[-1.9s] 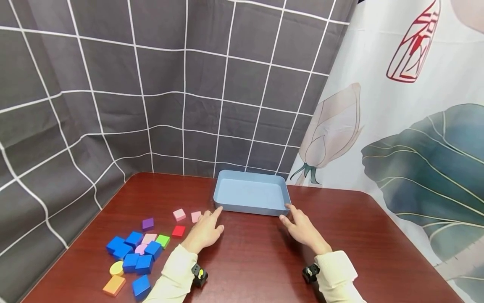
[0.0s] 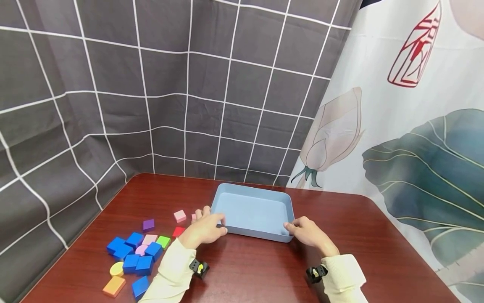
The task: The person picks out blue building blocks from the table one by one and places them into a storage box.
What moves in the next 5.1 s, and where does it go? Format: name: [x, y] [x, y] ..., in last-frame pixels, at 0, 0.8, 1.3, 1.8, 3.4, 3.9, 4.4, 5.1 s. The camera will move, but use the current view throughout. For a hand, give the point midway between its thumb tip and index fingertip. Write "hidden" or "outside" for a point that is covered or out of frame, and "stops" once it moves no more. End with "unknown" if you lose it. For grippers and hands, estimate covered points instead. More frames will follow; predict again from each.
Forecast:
light blue storage tray: [253, 212] [248, 221] [248, 231] [248, 242] [249, 255] stops
blue cube block: [135, 241] [135, 241] [135, 241] [135, 241] hidden hidden hidden [189, 217]
left hand: [227, 231] [219, 249] [210, 255] unknown
right hand: [292, 231] [294, 230] [300, 249] [293, 240] [302, 252] [299, 242] stops

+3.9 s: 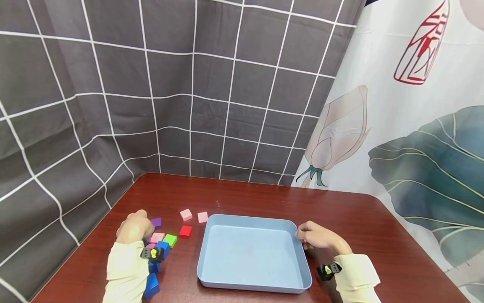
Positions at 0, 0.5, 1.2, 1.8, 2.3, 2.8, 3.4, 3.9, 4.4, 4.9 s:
blue cube block: hidden hidden [195, 215] [214, 222] [221, 229] [221, 233] [219, 235] stops
left hand: [148, 232] [156, 228] [200, 215] [222, 223] [228, 231] [227, 236] [225, 237] [223, 239] [225, 238] [218, 223]

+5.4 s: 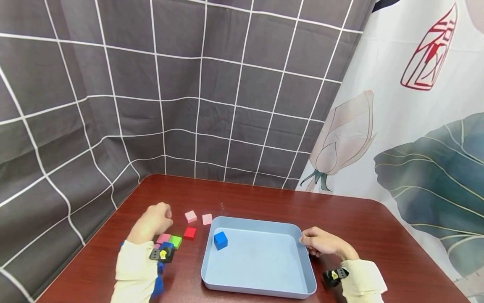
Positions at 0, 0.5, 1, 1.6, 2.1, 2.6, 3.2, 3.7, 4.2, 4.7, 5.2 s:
blue cube block: hidden hidden hidden hidden hidden hidden [152, 232] [172, 234] [187, 229] [203, 229] [213, 229]

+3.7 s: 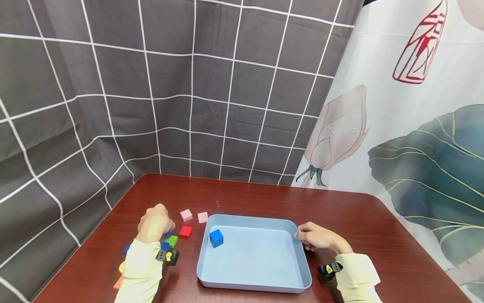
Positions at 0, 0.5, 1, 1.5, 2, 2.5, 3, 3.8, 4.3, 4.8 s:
blue cube block: [167, 233] [181, 228] [198, 227] [208, 227] [218, 226] [226, 232] [238, 241] [237, 248] stops
left hand: [170, 228] [186, 222] [205, 222] [213, 225] [222, 228] [230, 230] [242, 241] [240, 248] stops

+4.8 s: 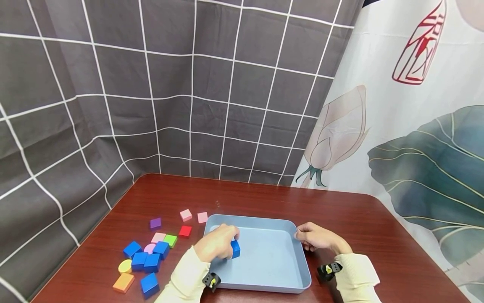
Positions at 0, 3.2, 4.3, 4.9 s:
blue cube block: [161, 250] [174, 244] [196, 220] [211, 223]
left hand: [237, 250] [182, 235] [199, 221] [216, 224]

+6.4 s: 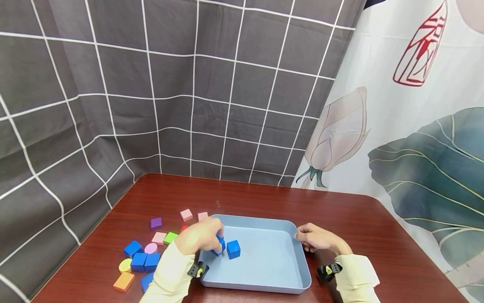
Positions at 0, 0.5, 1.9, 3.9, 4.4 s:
blue cube block: [219, 247] [217, 262] stops
left hand: [224, 247] [226, 260] [223, 245] unknown

